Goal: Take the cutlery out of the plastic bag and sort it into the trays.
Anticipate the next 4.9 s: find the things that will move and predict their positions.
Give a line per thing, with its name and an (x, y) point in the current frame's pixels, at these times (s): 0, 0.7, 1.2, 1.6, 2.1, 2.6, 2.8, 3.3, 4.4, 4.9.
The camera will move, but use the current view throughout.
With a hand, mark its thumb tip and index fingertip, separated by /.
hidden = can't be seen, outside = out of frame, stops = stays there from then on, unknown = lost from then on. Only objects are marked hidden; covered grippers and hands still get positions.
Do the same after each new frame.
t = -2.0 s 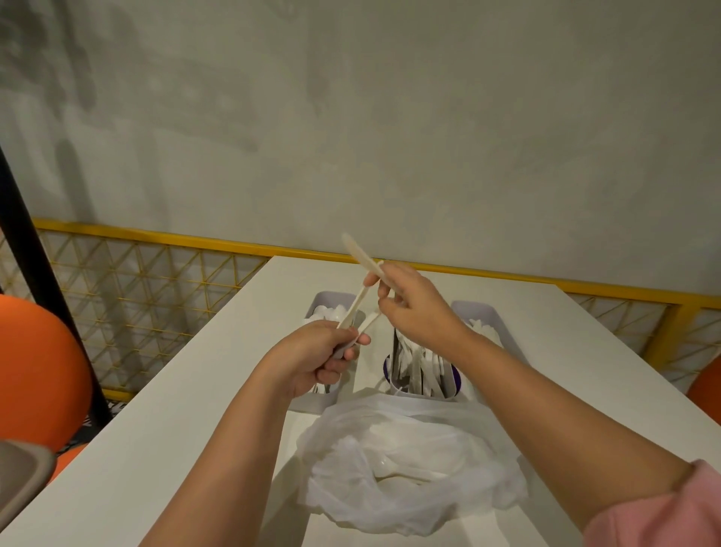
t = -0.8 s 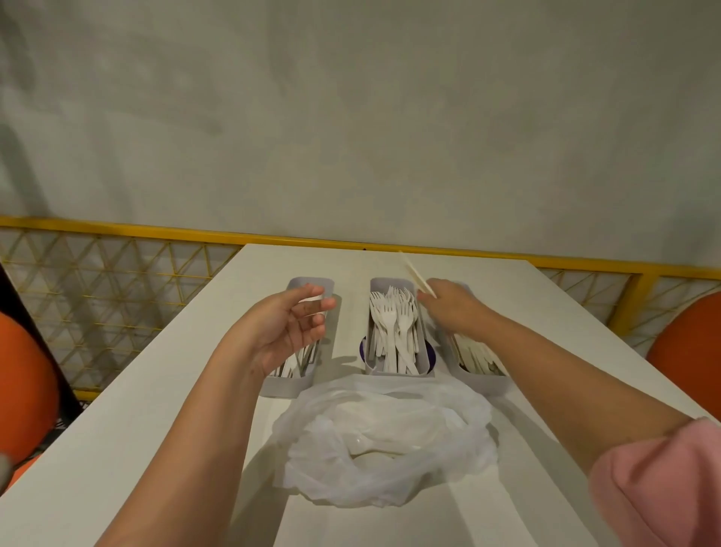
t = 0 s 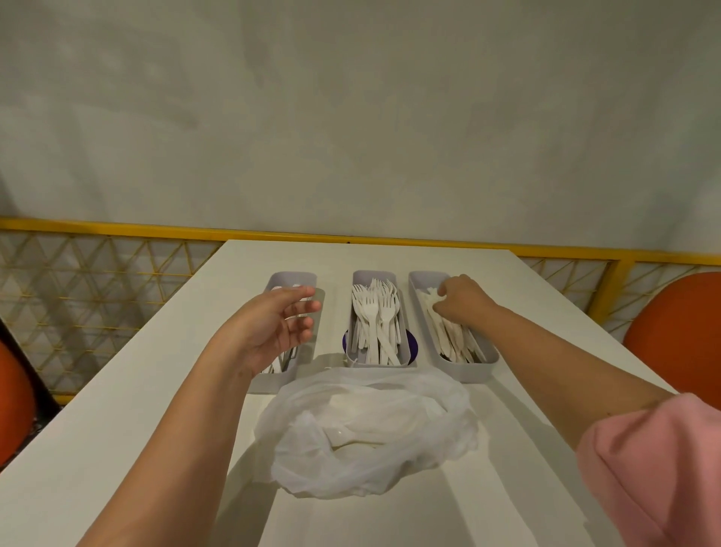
translucent white plastic bag: (366, 432) (361, 455) (363, 446) (364, 445) (372, 437) (388, 435) (394, 436) (445, 438) stops
bunch of white plastic spoons: hidden hidden hidden (362, 424) (412, 390) (438, 344) (443, 318) (443, 310) (503, 321) (491, 318)
cream plastic knife: hidden hidden hidden hidden hidden (424, 351) (428, 327) (427, 317) (459, 320) hidden
left hand: (312, 289)/(321, 289) (348, 426)/(352, 416) (331, 466)/(353, 394) (334, 461)/(353, 392) (328, 460)/(351, 390) (330, 461)/(355, 393) (330, 450)/(354, 397) (427, 344)/(433, 359) (462, 332)/(463, 332) (454, 269)/(471, 299)
right hand: (442, 307)/(444, 290) (354, 440)/(346, 419) (368, 474)/(367, 443) (380, 447)/(388, 444) (389, 400)/(399, 419) (408, 336)/(393, 342) (417, 308)/(402, 303) (420, 294)/(405, 286) (475, 308)/(477, 306) (468, 306)/(458, 306)

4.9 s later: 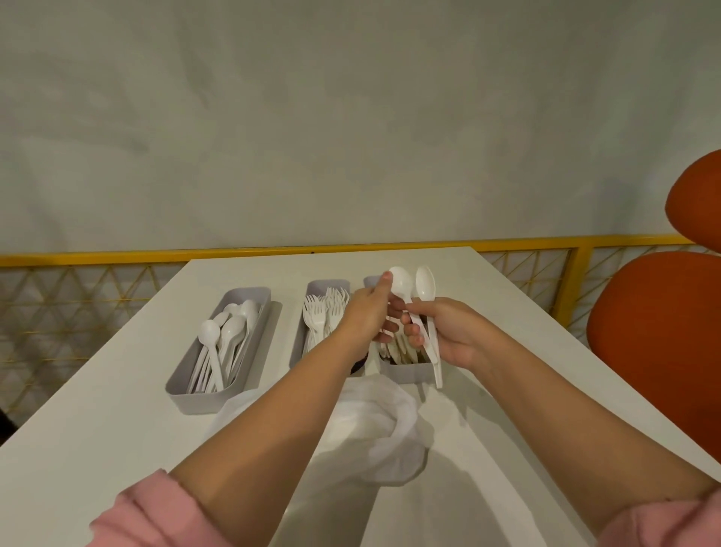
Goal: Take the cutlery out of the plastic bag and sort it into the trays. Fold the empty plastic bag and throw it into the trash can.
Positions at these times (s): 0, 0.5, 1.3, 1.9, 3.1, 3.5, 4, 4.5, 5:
translucent white plastic bag: (366, 434) (366, 434) (366, 434) (366, 434) (366, 434) (302, 470) (310, 439) (336, 498) (357, 488)
bunch of white plastic spoons: (424, 319) (399, 326) (308, 294) (228, 302) hidden hidden hidden hidden hidden
left hand: (387, 274)/(405, 302) (380, 300)/(386, 311) (309, 280)/(318, 291) (238, 297)/(227, 317) (234, 378)/(215, 392) (261, 445)/(207, 456) (242, 420)/(210, 372) (244, 478)/(269, 472) (348, 448)/(353, 408)
right hand: (400, 309)/(390, 310) (369, 295)/(366, 327) (326, 312)/(314, 327) (307, 331)/(299, 337) (371, 358)/(382, 360) (370, 418)/(395, 401) (417, 384)/(397, 371) (452, 414)/(415, 427) (382, 412)/(376, 389)

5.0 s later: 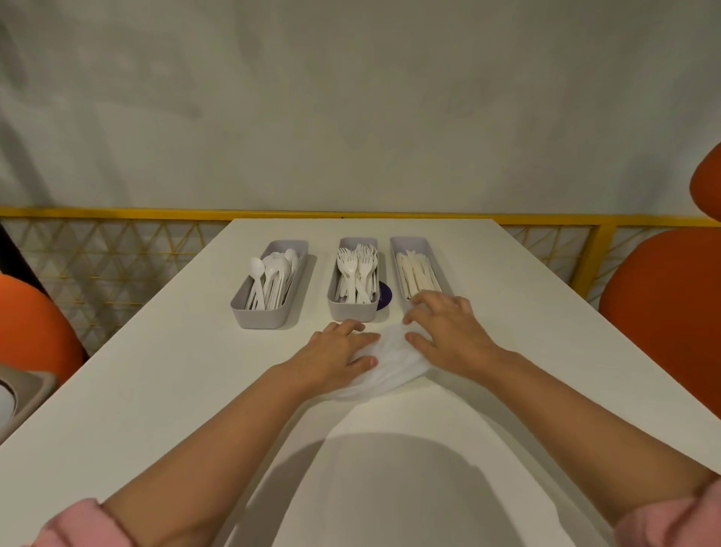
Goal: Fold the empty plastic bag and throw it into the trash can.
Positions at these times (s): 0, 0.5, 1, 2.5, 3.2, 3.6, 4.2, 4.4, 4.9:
translucent white plastic bag: (385, 361) (353, 360) (367, 344) (380, 341) (365, 339) (376, 334) (344, 288) (326, 288) (219, 309)
left hand: (374, 356)/(379, 331) (303, 343)/(311, 341) (330, 334)/(331, 327) (379, 343)/(379, 347) (344, 323)/(342, 328) (381, 352)/(376, 316) (358, 297)/(356, 271) (328, 311)/(348, 288) (219, 321)/(232, 299)
right hand: (404, 329)/(399, 314) (389, 355)/(380, 331) (327, 380)/(336, 318) (388, 342)/(390, 361) (375, 321)/(396, 321) (372, 313)/(389, 324) (362, 256)/(360, 252) (340, 252)/(334, 261) (230, 263)/(226, 269)

